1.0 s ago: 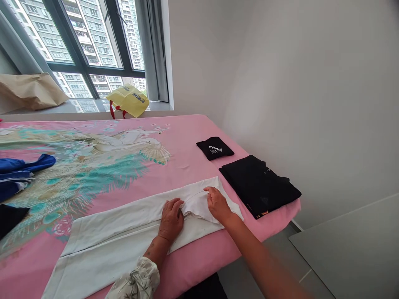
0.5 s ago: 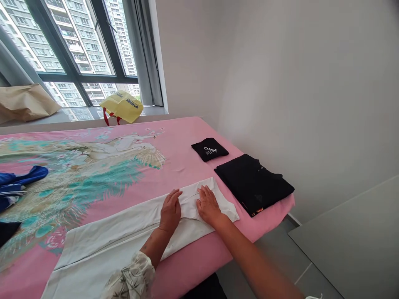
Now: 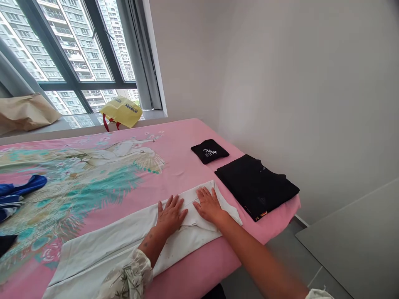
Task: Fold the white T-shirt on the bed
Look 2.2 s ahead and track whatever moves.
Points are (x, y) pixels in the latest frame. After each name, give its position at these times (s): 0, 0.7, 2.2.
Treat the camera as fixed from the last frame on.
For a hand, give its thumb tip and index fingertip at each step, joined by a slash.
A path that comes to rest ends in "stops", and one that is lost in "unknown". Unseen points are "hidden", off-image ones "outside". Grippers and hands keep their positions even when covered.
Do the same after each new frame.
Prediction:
white T-shirt: (148, 232) (149, 235) (143, 257)
right hand: (195, 201)/(199, 190) (209, 181)/(209, 178) (172, 290)/(168, 269)

